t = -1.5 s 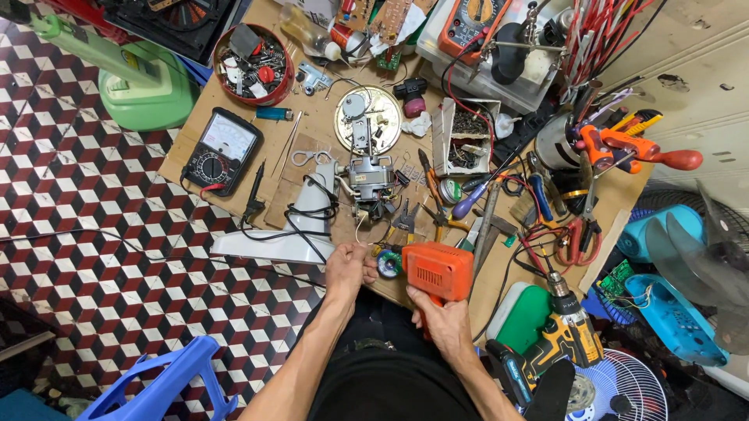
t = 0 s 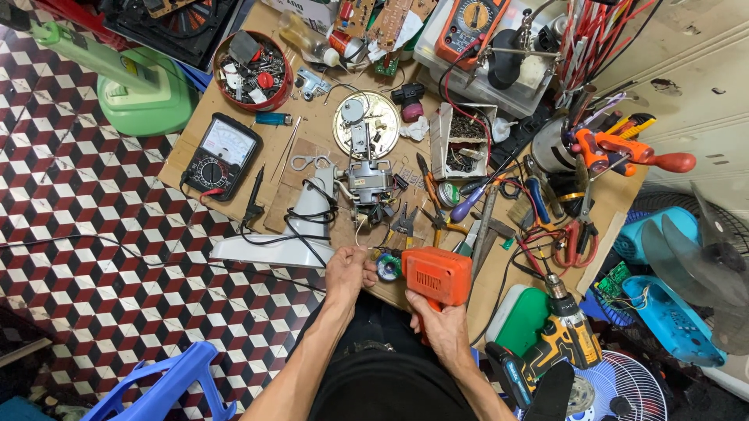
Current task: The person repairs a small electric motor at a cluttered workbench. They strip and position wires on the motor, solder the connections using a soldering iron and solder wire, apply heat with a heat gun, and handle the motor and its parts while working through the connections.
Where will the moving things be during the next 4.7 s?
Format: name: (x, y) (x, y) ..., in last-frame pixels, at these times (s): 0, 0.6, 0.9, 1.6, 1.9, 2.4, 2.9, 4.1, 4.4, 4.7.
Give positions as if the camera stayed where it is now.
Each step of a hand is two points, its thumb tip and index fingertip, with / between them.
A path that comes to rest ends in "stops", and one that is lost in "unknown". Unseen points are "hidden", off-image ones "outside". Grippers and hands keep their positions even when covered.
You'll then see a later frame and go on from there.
orange soldering gun: (437, 277) (437, 277) (440, 277) (438, 277) (438, 277) (451, 278) (458, 284) (473, 254) stops
left hand: (363, 247)/(365, 252) (364, 247)/(366, 252) (364, 246)/(366, 252) (364, 247)/(366, 252) (364, 247)/(366, 253) (363, 247)/(365, 253) (363, 249)/(366, 255) (369, 262)/(371, 266) (375, 275)/(374, 275) (380, 280)/(376, 279)
right hand: (410, 293)/(410, 298) (410, 293)/(411, 301) (412, 293)/(412, 297) (412, 293)/(413, 298) (411, 293)/(412, 299) (425, 291)/(425, 293) (435, 299)/(436, 301) (475, 279)/(502, 264) stops

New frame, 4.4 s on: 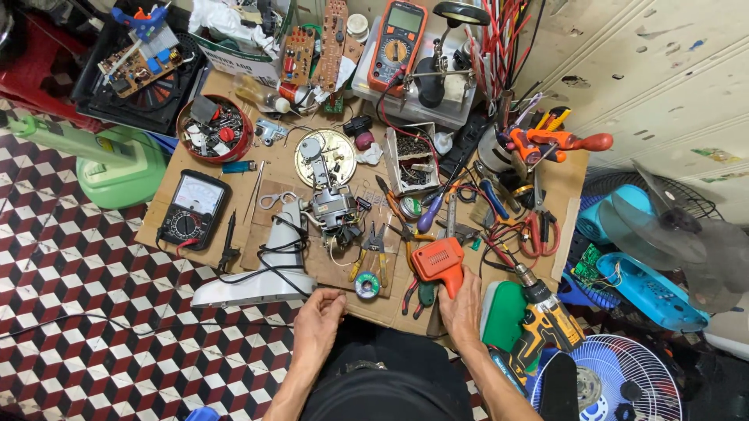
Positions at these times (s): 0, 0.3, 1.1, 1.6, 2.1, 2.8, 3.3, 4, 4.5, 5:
yellow-handled wire stripper: (372, 248) (372, 248) (372, 248) (372, 248) (372, 248) (372, 248) (372, 248) (372, 248) (377, 250) (405, 223)
white motor lead wire: (335, 258) (335, 258) (335, 258) (335, 266) (336, 264) (337, 264) (356, 239) (361, 240) stops
left hand: (343, 297)/(343, 297) (347, 300)/(345, 300) (316, 253)/(316, 248) (326, 244)/(328, 258) (325, 242)/(325, 233) (322, 230)/(326, 228) (352, 247)/(357, 231) (359, 235)/(361, 235) stops
right hand: (443, 287)/(465, 264) (445, 290)/(467, 264) (389, 271)/(394, 266) (381, 261)/(386, 257) (372, 239)/(378, 228) (379, 233)/(378, 232) (381, 246)/(384, 247) (383, 255)/(391, 261) (375, 258)/(392, 240) (409, 233)/(412, 235)

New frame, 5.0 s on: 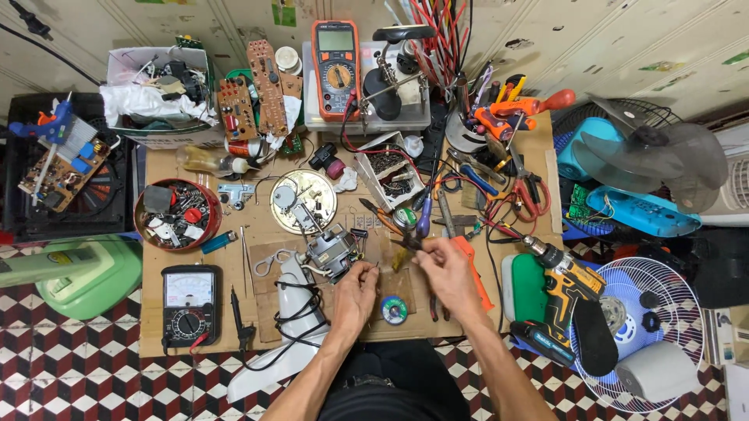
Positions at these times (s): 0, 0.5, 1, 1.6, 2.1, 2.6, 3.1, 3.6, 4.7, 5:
yellow-handled wire stripper: (410, 243) (419, 272) (400, 275) (400, 277) (401, 277) (401, 277) (402, 274) (476, 225) (470, 209) (470, 209)
right hand: (420, 254)/(422, 254) (423, 277)/(427, 273) (407, 290)/(410, 270) (408, 292)/(407, 267) (408, 293)/(410, 271) (405, 289)/(412, 276) (406, 284)/(411, 274) (463, 226)/(482, 221) (453, 296)/(459, 274) (438, 293)/(457, 285)

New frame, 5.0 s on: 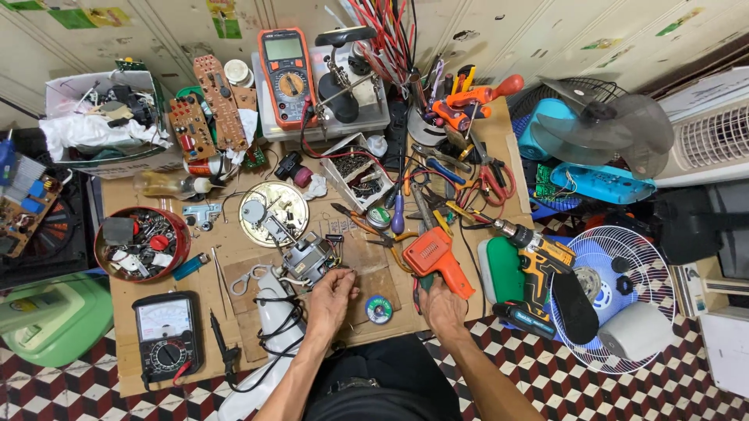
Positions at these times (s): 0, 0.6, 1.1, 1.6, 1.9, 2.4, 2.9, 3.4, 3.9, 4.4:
green-handled knife: (426, 282) (468, 351) (400, 293) (394, 309) (386, 319) stops
white motor lead wire: (351, 272) (348, 268) (348, 271) (358, 281) stops
left hand: (351, 275)/(354, 276) (348, 271)/(351, 269) (347, 275)/(349, 274) (358, 284)/(354, 283) stops
right hand: (420, 293)/(438, 283) (478, 382)/(466, 379) (406, 292)/(389, 282) (386, 287)/(375, 284) (371, 292)/(364, 286) (374, 290)/(366, 281) (381, 292)/(370, 282) (383, 288)/(372, 277) (375, 288)/(368, 278) (371, 290)/(366, 273)

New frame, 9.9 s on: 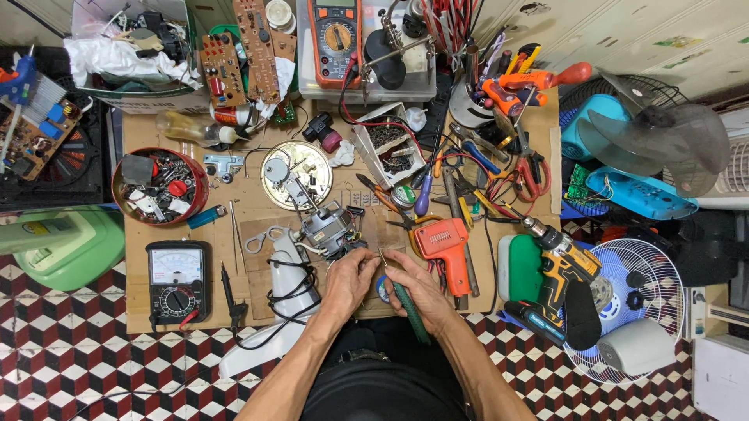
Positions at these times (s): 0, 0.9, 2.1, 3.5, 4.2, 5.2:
green-handled knife: (403, 296) (404, 294) (397, 298) (453, 202) stops
white motor lead wire: (377, 257) (378, 259) (376, 261) (343, 280) (352, 274) (358, 252)
left hand: (376, 261)/(374, 257) (379, 263)/(373, 261) (378, 262)/(369, 263) (329, 260)/(326, 255) (338, 262)/(344, 260) (353, 245)/(352, 242)
right hand: (388, 268)/(383, 253) (394, 264)/(386, 255) (385, 267)/(380, 260) (371, 247)/(366, 247) (357, 259)/(353, 251) (365, 251)/(362, 246)

